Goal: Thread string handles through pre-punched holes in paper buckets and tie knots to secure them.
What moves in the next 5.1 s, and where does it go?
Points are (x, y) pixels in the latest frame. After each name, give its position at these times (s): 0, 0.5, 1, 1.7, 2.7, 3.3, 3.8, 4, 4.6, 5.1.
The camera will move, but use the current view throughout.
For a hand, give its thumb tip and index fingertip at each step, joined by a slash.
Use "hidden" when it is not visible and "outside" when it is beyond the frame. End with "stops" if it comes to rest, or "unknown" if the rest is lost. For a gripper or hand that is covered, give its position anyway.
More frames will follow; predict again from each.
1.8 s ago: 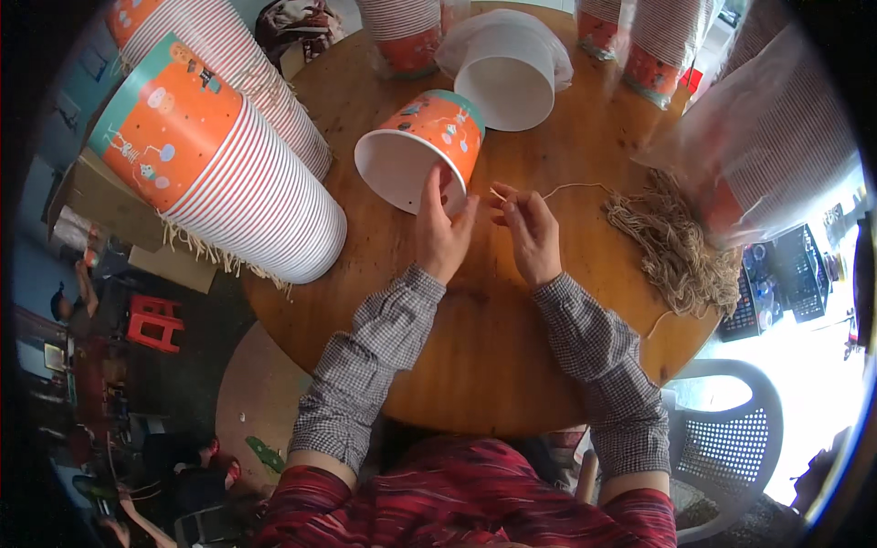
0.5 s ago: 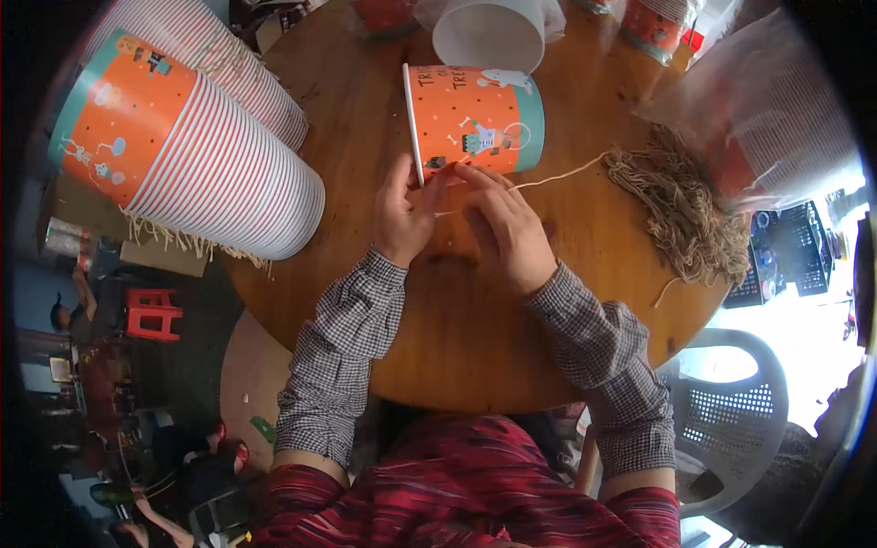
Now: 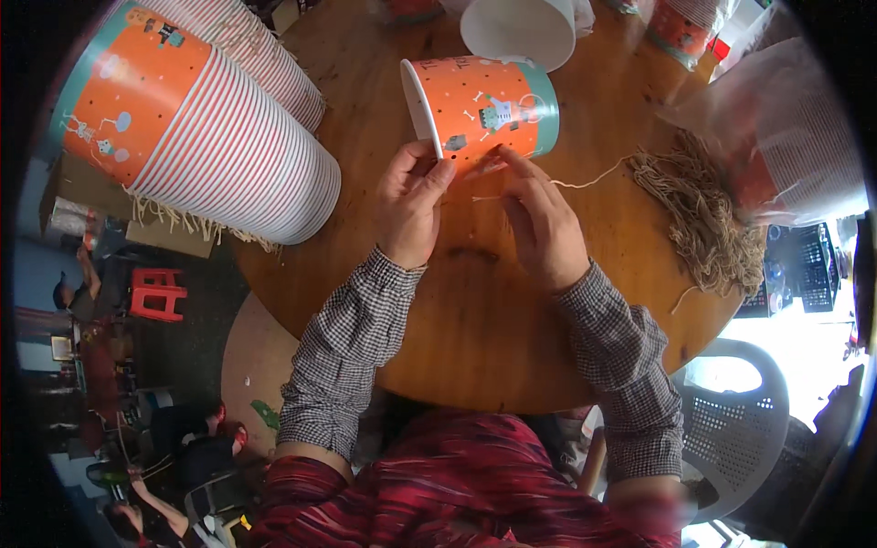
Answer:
orange printed paper bucket: (480, 112) (479, 110) (482, 112) (516, 117) (512, 117) (514, 118) (474, 104) (450, 103) (406, 82) (406, 82)
left hand: (447, 162)/(447, 143) (440, 157)/(442, 141) (435, 153)/(444, 141) (475, 175)/(472, 152) (483, 181)/(482, 155) (488, 187)/(491, 171) (478, 174)/(475, 169) (423, 166)/(462, 201) (491, 187)/(481, 195) (495, 194)/(486, 199)
right hand: (513, 201)/(514, 190) (515, 201)/(517, 193) (514, 201)/(515, 191) (517, 192)/(520, 190) (511, 190)/(515, 187) (508, 191)/(514, 188) (509, 192)/(513, 182) (504, 201)/(506, 196) (505, 207)/(503, 205) (504, 205)/(507, 198)

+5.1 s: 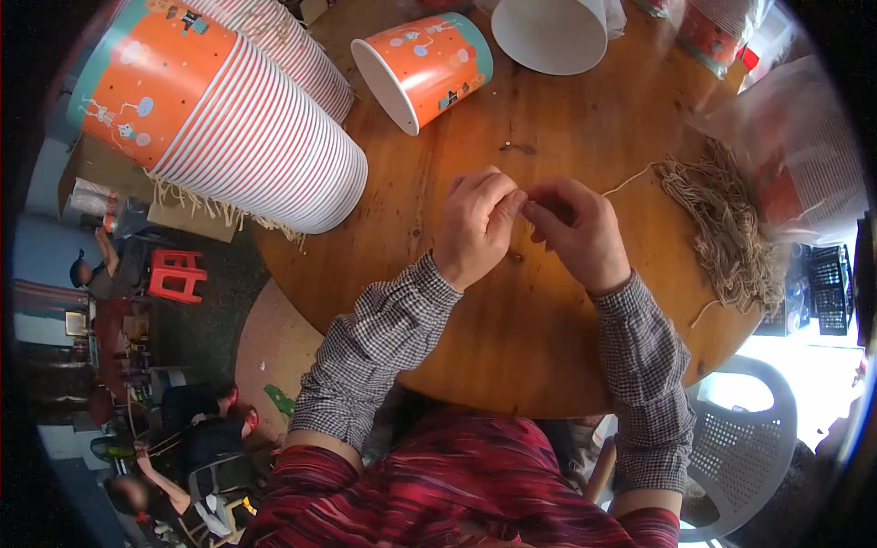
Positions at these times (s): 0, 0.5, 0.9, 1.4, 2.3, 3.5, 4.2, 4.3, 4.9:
orange printed paper bucket: (422, 70) (422, 70) (422, 70) (486, 116) (525, 131) (523, 135) (484, 132) (473, 138) (482, 181)
piece of tan twine: (619, 186) (619, 186) (628, 180) (646, 170) (611, 180) (610, 182) (606, 183) (605, 182) (610, 189)
left hand: (521, 194)/(512, 199) (519, 192)/(513, 192) (506, 162)/(491, 140) (492, 178)/(486, 149) (498, 206)/(497, 184) (513, 214)/(514, 188) (497, 198)/(493, 193) (492, 192)/(492, 189) (537, 232)/(535, 220)
right hand: (530, 206)/(533, 199) (533, 203)/(541, 200) (549, 192)/(554, 199) (583, 164)/(581, 162) (522, 207)/(527, 200) (526, 206)/(533, 197) (524, 209)/(527, 183) (522, 208)/(526, 179) (531, 227)/(528, 198)

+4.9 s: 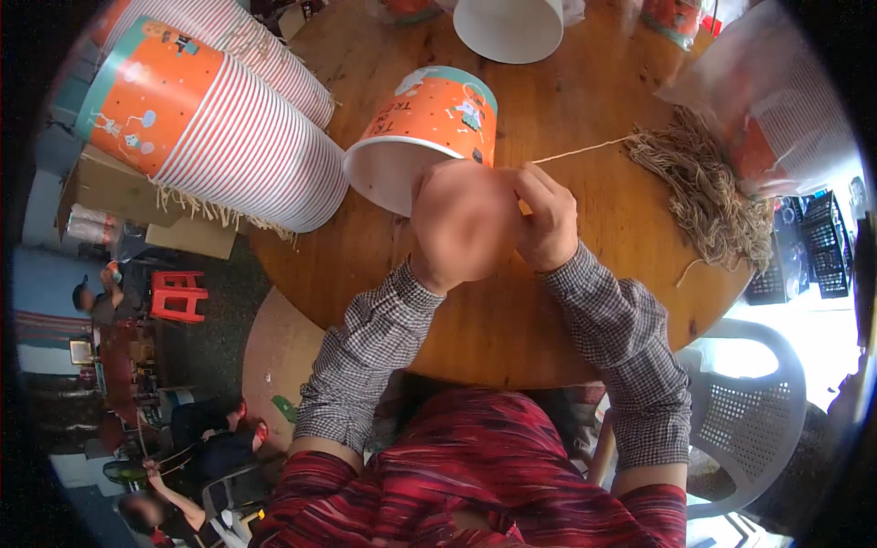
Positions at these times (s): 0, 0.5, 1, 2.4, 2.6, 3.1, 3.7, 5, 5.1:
orange printed paper bucket: (422, 140) (428, 238) (418, 268) (416, 262) (419, 262) (421, 263) (421, 259) stops
piece of tan twine: (569, 153) (606, 174) (514, 158) (545, 241) (538, 209) (520, 228) (511, 232) (499, 216) (500, 219)
left hand: (503, 200)/(499, 189) (503, 212)/(502, 161) (488, 181)/(491, 185) (486, 191)/(486, 191) (479, 175)/(483, 187) (479, 162)/(498, 172) (484, 174)/(497, 178) (486, 181)/(482, 179) (486, 186)/(482, 183)
right hand: (501, 199)/(494, 172) (513, 171)/(498, 178) (540, 188)/(540, 192) (555, 183)/(557, 173) (575, 181)/(573, 168) (514, 195)/(514, 179) (505, 188)/(502, 185) (502, 208)/(509, 199) (504, 207)/(511, 199)

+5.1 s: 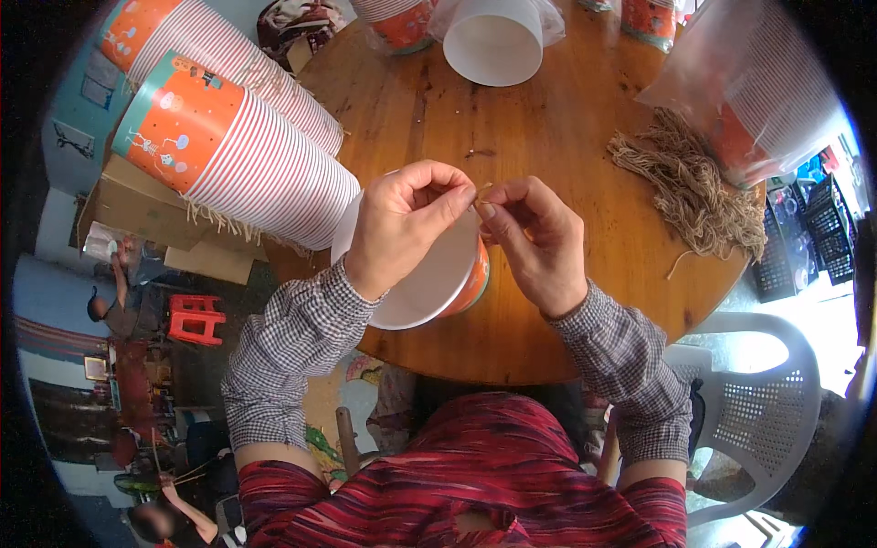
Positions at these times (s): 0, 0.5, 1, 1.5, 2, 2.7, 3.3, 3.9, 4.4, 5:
orange printed paper bucket: (412, 255) (414, 257) (408, 255) (417, 260) (421, 267) (433, 267) (429, 264) (427, 267) (410, 277) (403, 254)
piece of tan twine: (484, 222) (494, 233) (485, 228) (512, 247) (507, 257) (519, 255) (516, 239) (547, 270) hidden hidden
left hand: (469, 194)/(467, 192) (474, 209)/(474, 206) (461, 186)/(476, 200) (476, 210)/(492, 208) (494, 213)/(502, 210) (517, 214)/(518, 216) (513, 216)/(510, 216) (492, 214)/(489, 190) (535, 305)/(531, 293) (473, 316)/(471, 309)
right hand: (486, 211)/(492, 204) (490, 203)/(494, 198) (493, 211)/(490, 186) (507, 201)/(502, 195) (512, 209)/(510, 208) (532, 218)/(532, 210) (536, 207)/(537, 217) (532, 195)/(538, 201) (556, 271)/(545, 246) (628, 324)/(627, 317)

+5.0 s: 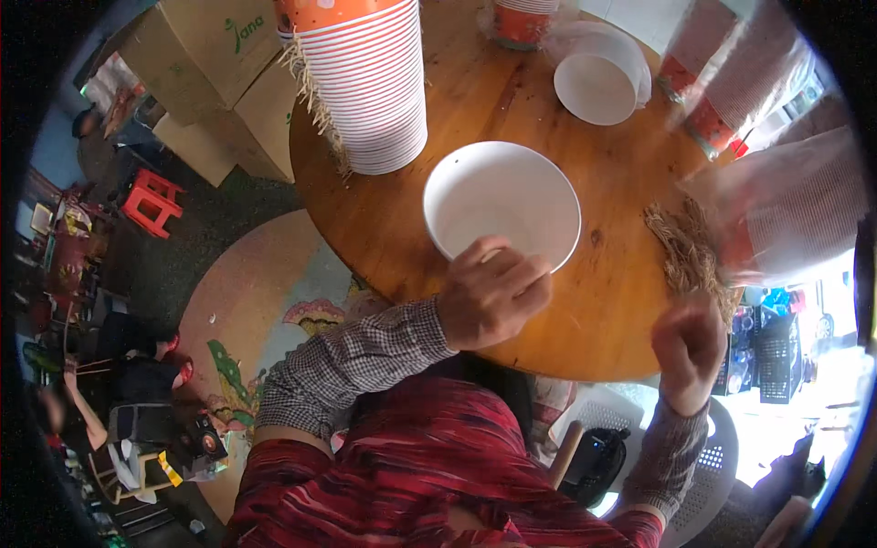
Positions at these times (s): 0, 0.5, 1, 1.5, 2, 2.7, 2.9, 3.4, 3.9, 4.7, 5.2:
orange printed paper bucket: (502, 210) (514, 135) (515, 101) (503, 89) stops
piece of tan twine: hidden (573, 227) (567, 177) (550, 155) (508, 172) (529, 194) (531, 198) (537, 209) (527, 209) stops
left hand: (535, 290)/(542, 282) (534, 177)/(543, 172) (523, 143)/(528, 138) (581, 221)/(588, 220) (551, 211)/(549, 209) (524, 147)/(524, 197) (527, 151)/(527, 201) (531, 158)/(531, 204) (538, 161)/(530, 206) (550, 188)/(535, 203) (548, 199)/(541, 200)
right hand: (667, 330)/(673, 322) (621, 298)/(613, 292) (624, 237)/(626, 240) (618, 210)/(617, 208) (573, 210)/(573, 191) (564, 207)/(563, 211) (564, 208)/(562, 211) (564, 208)/(557, 215) (548, 218)/(542, 226) (560, 210)/(553, 209) (556, 213)/(559, 217)

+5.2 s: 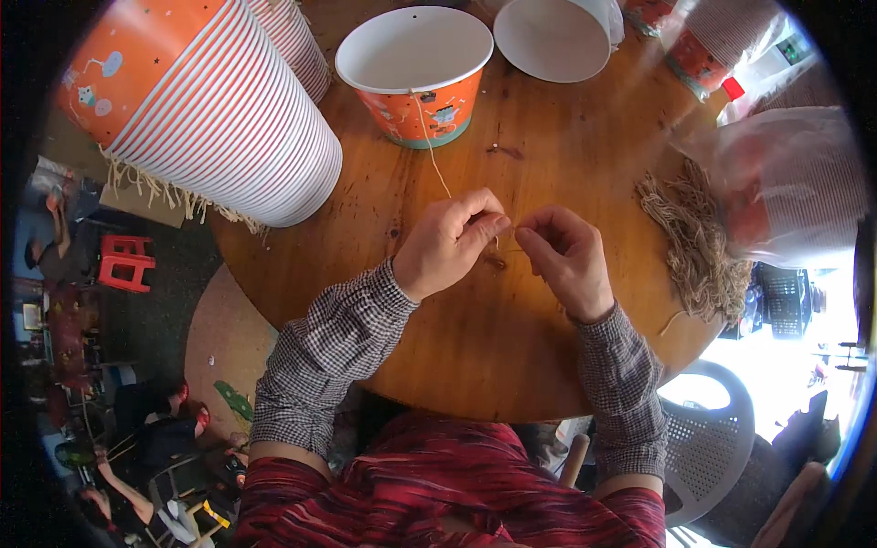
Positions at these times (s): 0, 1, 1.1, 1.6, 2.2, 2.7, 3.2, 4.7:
orange printed paper bucket: (414, 74) (414, 74) (414, 74) (414, 74) (467, 143) (498, 135) (486, 114) (485, 153)
piece of tan twine: (486, 241) (449, 197) (449, 198) (510, 209) (592, 170) (589, 140) (585, 130) (559, 117)
left hand: (507, 219)/(498, 220) (511, 220)/(503, 223) (510, 223)/(504, 222) (504, 166)/(513, 141) (411, 148)/(390, 148) (455, 162)/(434, 135) (438, 163)/(466, 131) (526, 232)/(512, 226)
right hand: (521, 232)/(526, 234) (526, 232)/(527, 225) (527, 231)/(527, 228) (588, 205)/(584, 207) (715, 212)/(716, 199) (645, 192)/(638, 188) (563, 207)/(559, 205) (523, 235)/(528, 223)

